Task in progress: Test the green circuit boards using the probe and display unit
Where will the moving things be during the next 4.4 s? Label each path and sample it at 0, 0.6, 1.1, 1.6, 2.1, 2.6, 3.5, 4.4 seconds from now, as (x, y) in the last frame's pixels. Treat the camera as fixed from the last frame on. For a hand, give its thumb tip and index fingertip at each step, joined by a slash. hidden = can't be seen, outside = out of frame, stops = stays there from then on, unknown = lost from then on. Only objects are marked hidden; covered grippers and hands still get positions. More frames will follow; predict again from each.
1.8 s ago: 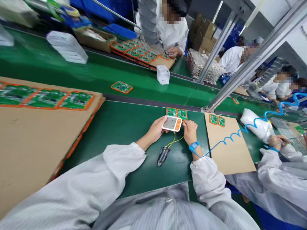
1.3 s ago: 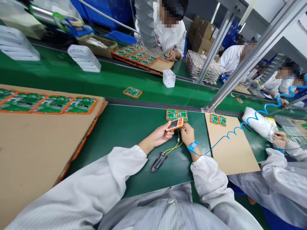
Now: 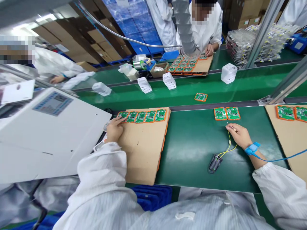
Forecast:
orange and white display unit with green circuit board: (123, 116) (129, 117) stops
orange and white display unit with green circuit board: (201, 97) (201, 97) (226, 96) (231, 103) (233, 122) (236, 124) (240, 126) (245, 130)
black battery holder with yellow probe wires: (216, 161) (215, 162) (214, 160) (214, 161) (212, 162) (212, 164) (217, 161) (224, 155)
right hand: (227, 128)/(225, 128) (226, 127)/(224, 128) (224, 127)/(222, 128) (223, 127)/(222, 128) (223, 125)/(221, 127) (223, 125)/(221, 127) (234, 123)/(227, 124) (239, 125)/(229, 129)

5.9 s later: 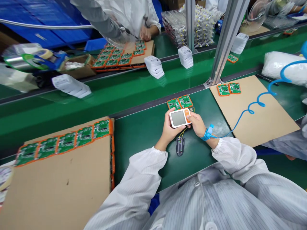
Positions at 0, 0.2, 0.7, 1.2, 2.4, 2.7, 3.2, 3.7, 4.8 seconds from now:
orange and white display unit with green circuit board: (180, 118) (181, 116) (181, 117) (180, 116) (178, 116) (180, 116) (180, 116) (175, 114) (95, 148)
left hand: (186, 127)/(175, 109) (183, 126)/(175, 107) (180, 126)/(173, 106) (178, 126)/(174, 107) (175, 126)/(173, 106) (178, 126)/(175, 108) (178, 125)/(175, 108) (170, 112)/(175, 112) (89, 157)/(94, 146)
right hand: (186, 116)/(185, 120) (186, 115)/(185, 119) (186, 116)/(185, 119) (186, 115)/(185, 119) (183, 117)/(181, 119) (185, 115)/(185, 121) (196, 105)/(191, 109) (188, 110)/(186, 113) (185, 116)/(184, 117)

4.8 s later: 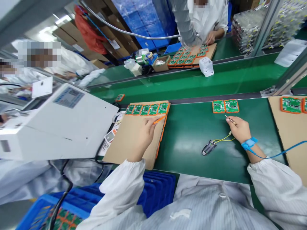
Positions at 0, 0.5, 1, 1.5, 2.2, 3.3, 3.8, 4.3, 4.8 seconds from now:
orange and white display unit with green circuit board: (219, 106) (219, 106) (219, 106) (210, 107) (224, 109) (223, 110) (230, 112) (230, 113) (232, 114)
black battery holder with yellow probe wires: (210, 146) (210, 146) (209, 145) (208, 147) (208, 147) (210, 147) (216, 141) (219, 138) (219, 138)
left hand: (155, 123)/(159, 117) (162, 126)/(162, 121) (214, 120)/(211, 107) (215, 111)/(210, 103) (218, 108)/(222, 110) (222, 113)/(222, 108) (230, 121)/(224, 100) (233, 123)/(224, 101) (198, 98)/(194, 91)
right hand: (227, 119)/(225, 120) (227, 120)/(224, 121) (226, 119)/(224, 120) (224, 119)/(222, 121) (226, 117)/(223, 119) (235, 112)/(229, 113) (246, 111)/(240, 107) (239, 113)/(231, 114) (242, 113)/(233, 113)

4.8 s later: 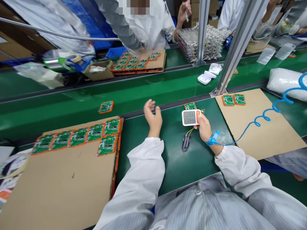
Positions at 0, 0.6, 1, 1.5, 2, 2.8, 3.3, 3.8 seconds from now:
orange and white display unit with green circuit board: (106, 107) (106, 107) (130, 100) (140, 97) (160, 95) (176, 110) (187, 110) (120, 127)
left hand: (157, 107)/(151, 100) (139, 101)/(129, 96) (141, 103)/(130, 97) (143, 102)/(131, 96) (154, 103)/(146, 94) (177, 116)/(165, 105) (179, 117)/(162, 105) (175, 118)/(155, 108)

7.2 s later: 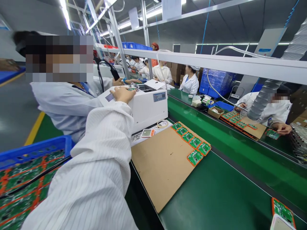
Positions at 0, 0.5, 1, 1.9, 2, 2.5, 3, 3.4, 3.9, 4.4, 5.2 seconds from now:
orange and white display unit with green circuit board: hidden hidden outside (287, 228) (285, 227) (284, 226) outside outside (286, 229) outside (277, 222)

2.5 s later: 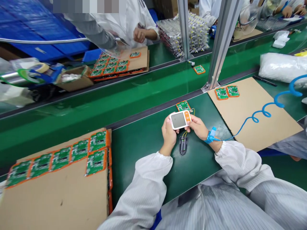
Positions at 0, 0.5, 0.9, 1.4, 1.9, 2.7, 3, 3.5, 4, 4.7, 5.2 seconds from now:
orange and white display unit with green circuit board: (180, 119) (185, 121) (183, 120) (182, 120) (182, 119) (180, 120) (176, 117) (155, 123) (68, 176) (76, 171) (76, 171)
orange and white display unit with green circuit board: (183, 106) (183, 106) (183, 106) (183, 106) (183, 106) (183, 106) (183, 106) (183, 106) (183, 106) (183, 106) (178, 102)
left hand: (168, 118)/(175, 114) (174, 120)/(179, 116) (172, 118)/(178, 115) (171, 118)/(177, 115) (170, 118)/(177, 115) (170, 115)/(177, 115) (172, 114)/(176, 117) (145, 133)/(149, 127) (55, 193)/(66, 175) (166, 120)/(161, 105) (181, 104)/(173, 95)
right hand: (185, 121)/(183, 121) (190, 113)/(189, 123) (189, 115)/(187, 121) (188, 119)/(186, 122) (189, 114)/(187, 122) (191, 114)/(188, 114) (193, 114)/(190, 110) (187, 118)/(189, 116) (185, 121)/(187, 117) (188, 116)/(189, 115) (189, 113)/(188, 114)

